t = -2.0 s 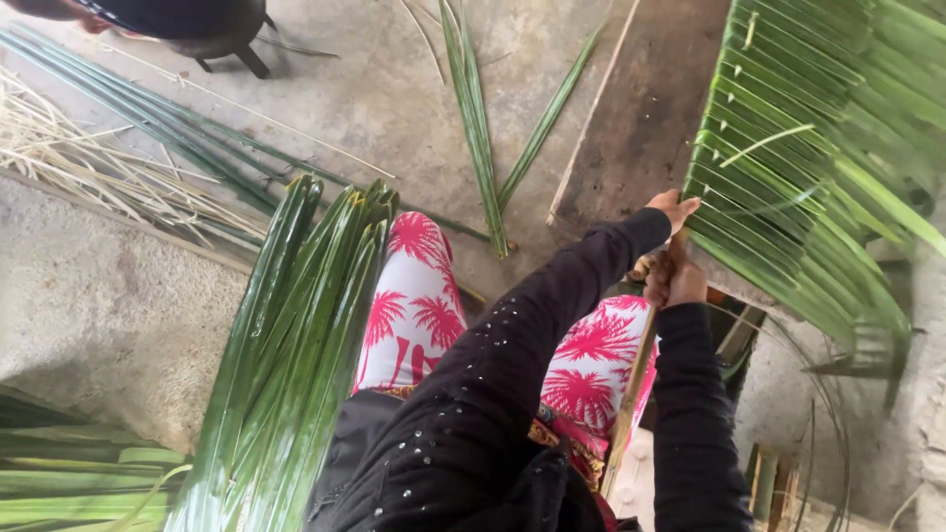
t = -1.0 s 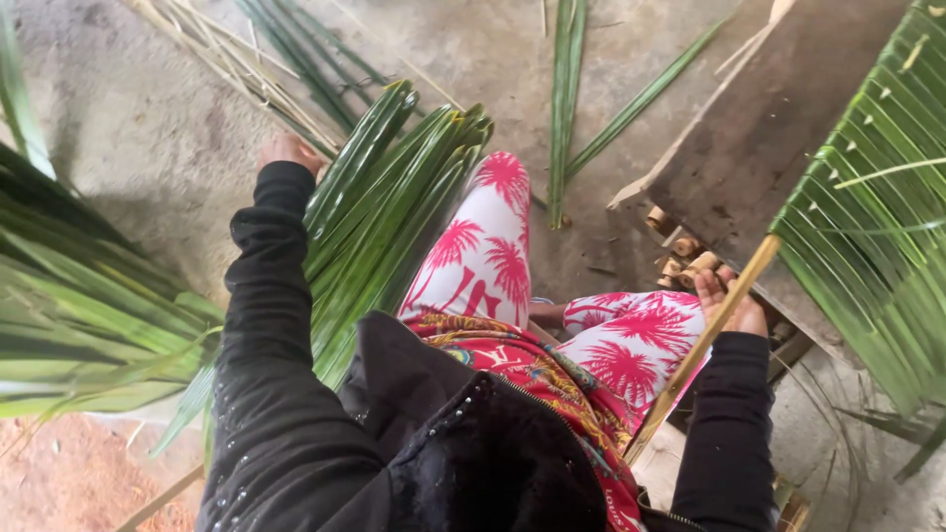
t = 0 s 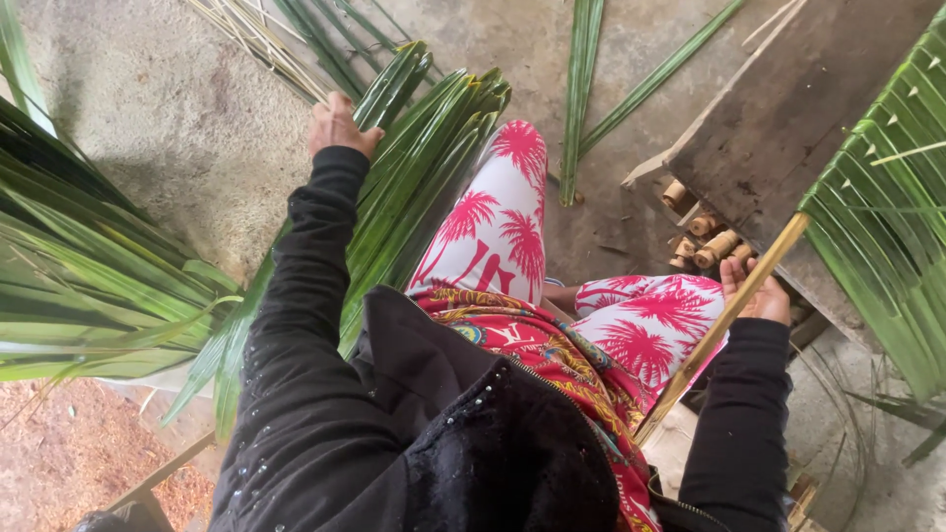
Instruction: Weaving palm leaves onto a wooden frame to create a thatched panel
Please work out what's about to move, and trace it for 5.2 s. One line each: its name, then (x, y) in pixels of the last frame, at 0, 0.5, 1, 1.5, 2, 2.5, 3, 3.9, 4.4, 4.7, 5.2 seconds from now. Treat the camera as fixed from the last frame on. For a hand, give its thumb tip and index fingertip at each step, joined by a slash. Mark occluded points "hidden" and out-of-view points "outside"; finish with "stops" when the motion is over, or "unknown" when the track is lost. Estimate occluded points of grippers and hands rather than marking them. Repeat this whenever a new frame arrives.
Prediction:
palm thatch panel on bamboo stick: (887, 177) (885, 177) (878, 175) (873, 183) (862, 183) (872, 180) (876, 177) stops
small bunch of long green palm leaves: hidden hidden hidden hidden hidden hidden hidden (399, 176) (356, 172) (426, 136) (467, 132)
left hand: (374, 127)/(345, 106) (364, 133)/(340, 111) (445, 212)/(413, 197) (413, 192)/(404, 190) (415, 179)/(412, 164) (446, 201)/(423, 183) (443, 201)/(430, 189) (425, 183)/(423, 183) (389, 56)/(394, 46) (491, 44)/(467, 68) (498, 46)/(491, 41)
right hand: (762, 267)/(753, 262) (762, 268)/(755, 262) (760, 261)/(757, 256) (765, 257)/(759, 254) (767, 255)/(759, 253) (761, 264)/(752, 257) (763, 261)/(752, 256) (761, 261)/(751, 255) (899, 317)/(890, 313) (554, 187)/(549, 125) (509, 154)/(512, 151)

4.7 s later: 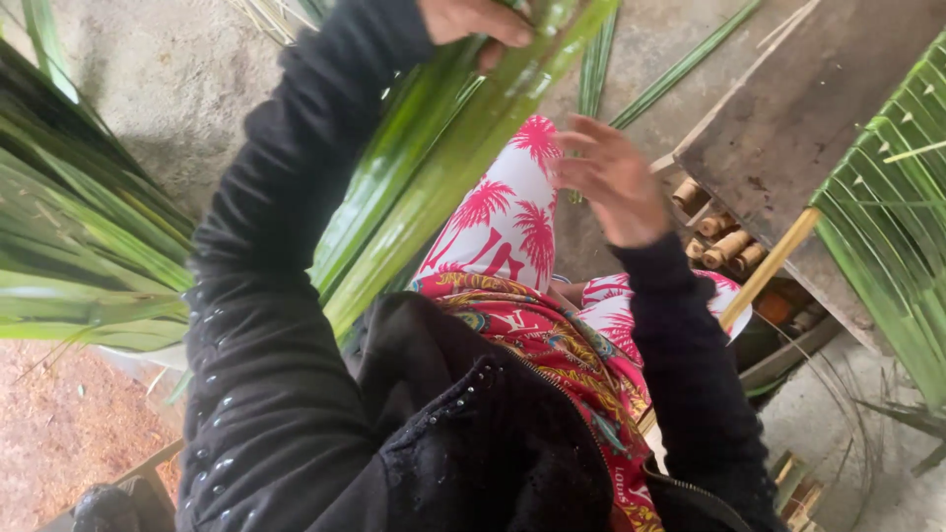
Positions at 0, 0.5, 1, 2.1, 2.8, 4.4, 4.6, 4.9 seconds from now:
small bunch of long green palm leaves: (451, 126) (492, 122) (506, 125) (531, 127) (546, 133) hidden (831, 182) (723, 224)
left hand: (522, 39)/(497, 61) (530, 38)/(523, 34) (570, 37)/(564, 39) (632, 4)/(624, 18) (649, 5)/(630, 12) unknown
right hand: (575, 181)/(574, 120) (532, 147)/(534, 145) (511, 166)/(510, 103) (508, 159)/(507, 146) (519, 154)/(522, 143) unknown

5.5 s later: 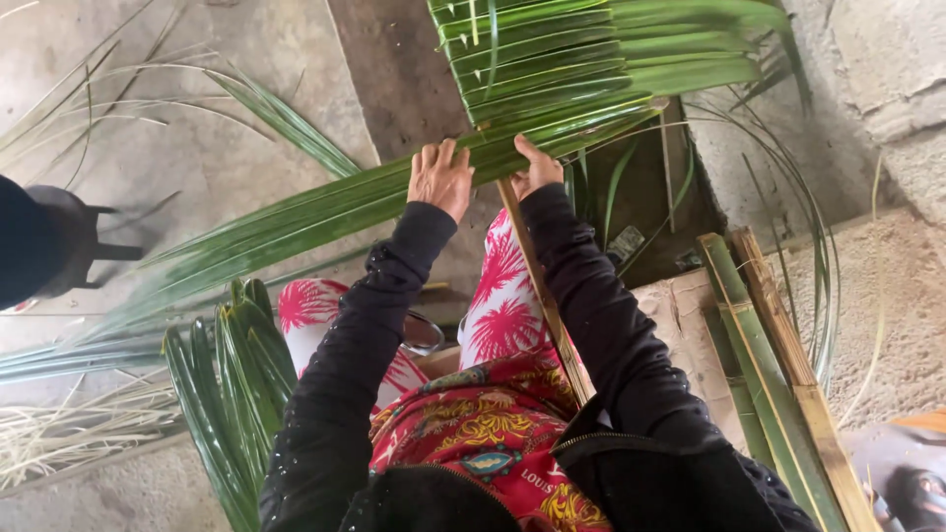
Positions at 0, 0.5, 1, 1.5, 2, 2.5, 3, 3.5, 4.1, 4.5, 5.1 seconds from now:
small bunch of long green palm leaves: (392, 192) (380, 191) (398, 194) (424, 216) (540, 125) (578, 129) (585, 118) (578, 118) (576, 114) (576, 113) (580, 126)
left hand: (472, 168)/(466, 149) (457, 158)/(445, 161) (489, 134)/(467, 161) (494, 123)/(486, 149) (509, 119)/(504, 133) (510, 123)/(503, 126) (500, 133)/(497, 133) (497, 131)/(496, 132) (497, 133)/(496, 132) (498, 131)/(500, 128) (522, 151)/(512, 169)
right hand: (510, 130)/(530, 143) (510, 130)/(523, 138) (512, 128)/(532, 142) (511, 131)/(522, 149) (519, 123)/(534, 140) (600, 105)/(571, 130) (635, 109)/(645, 145) (588, 101)/(621, 122) (594, 98)/(622, 120) (608, 78)/(609, 103) (605, 101)/(610, 116)

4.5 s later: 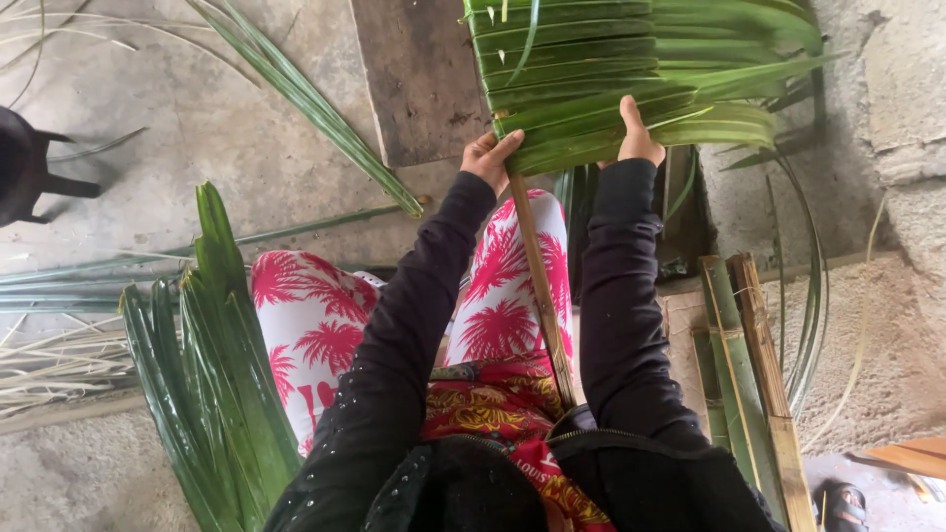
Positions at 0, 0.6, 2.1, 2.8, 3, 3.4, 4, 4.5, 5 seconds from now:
thin pale stitching strip: (532, 30) (532, 30) (532, 30) (532, 30) (532, 30) (532, 30) (532, 30) (512, 8) (498, 11)
left hand: (515, 136)/(517, 132) (537, 157)/(523, 174) (486, 98)/(488, 126) (496, 105)/(486, 131) (495, 107)/(482, 123) (497, 101)/(490, 114) (507, 149)/(498, 161) (484, 24)/(480, 12) outside/(454, 9)
right hand: (636, 95)/(632, 118) (627, 115)/(628, 129) (624, 92)/(613, 114) (614, 91)/(621, 127) (576, 99)/(573, 129) (519, 106)/(517, 129) (526, 111)/(533, 142) (525, 120)/(522, 141) (529, 120)/(531, 146)

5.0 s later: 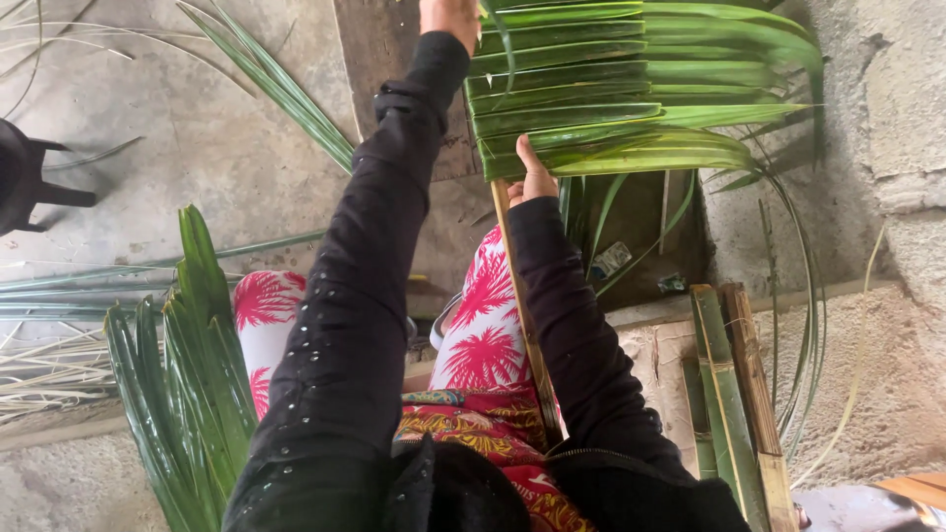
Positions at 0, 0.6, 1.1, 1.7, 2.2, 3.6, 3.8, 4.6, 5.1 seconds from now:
thin pale stitching strip: (503, 33) (499, 78) (526, 115) (531, 69) (563, 59) (547, 73) (544, 73) (544, 79) (528, 99)
left hand: (469, 16)/(458, 25) (486, 107)/(487, 96) (494, 113)/(493, 98) (497, 121)/(493, 121) (512, 139)/(512, 130) (499, 159)/(500, 164) (495, 162)/(497, 165) (503, 162)/(501, 166) (497, 149)/(494, 141)
right hand: (529, 138)/(530, 163) (527, 137)/(525, 154) (525, 136)/(524, 149) (527, 136)/(520, 147) (529, 104)/(555, 131) (516, 112)/(530, 121) (518, 114)/(531, 123) (518, 119)/(532, 130) (528, 133)/(536, 145)

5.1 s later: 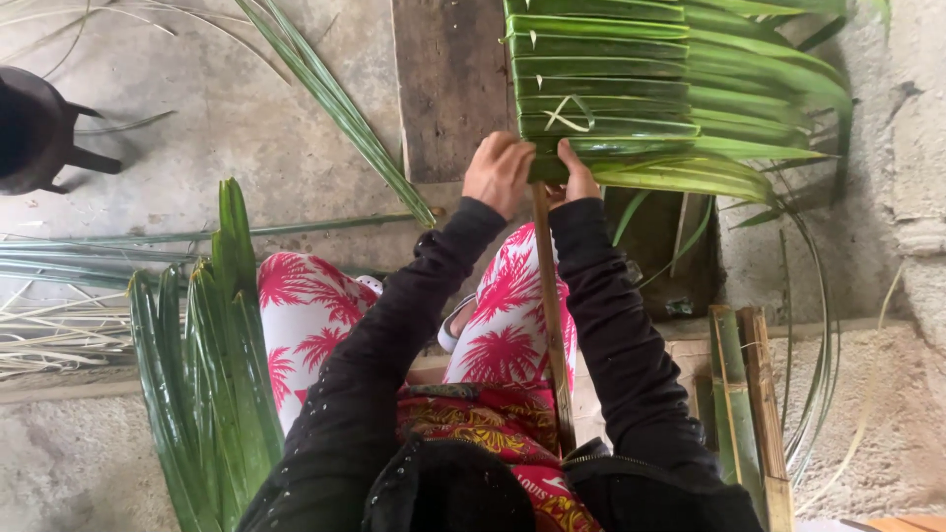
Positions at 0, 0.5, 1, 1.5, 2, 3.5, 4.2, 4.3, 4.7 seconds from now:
palm thatch panel on bamboo stick: (606, 80) (597, 74) (587, 76) (581, 71) (582, 70) (586, 82) (564, 95) (564, 96) (571, 93)
small bunch of long green palm leaves: (628, 160) (620, 156) (612, 165) (612, 155) (615, 153) (628, 161) (618, 176) (619, 171) (629, 168)
thin pale stitching strip: (569, 106) (555, 108) (552, 113) (532, 128) (527, 243) hidden hidden hidden hidden
left hand: (533, 153)/(531, 145) (542, 131)/(541, 132) (539, 128)/(550, 138) (536, 161)/(545, 170) (574, 335)/(579, 338) (603, 332)/(590, 257) (192, 369)/(195, 360) (161, 406)/(168, 403) (223, 409)/(177, 430)
right hand: (561, 141)/(565, 154) (553, 138)/(553, 150) (554, 131)/(548, 144) (553, 135)/(547, 146) (537, 121)/(549, 134) (575, 142)/(541, 149) (591, 179)/(550, 174) (585, 174)/(554, 171) (586, 172)/(563, 171)

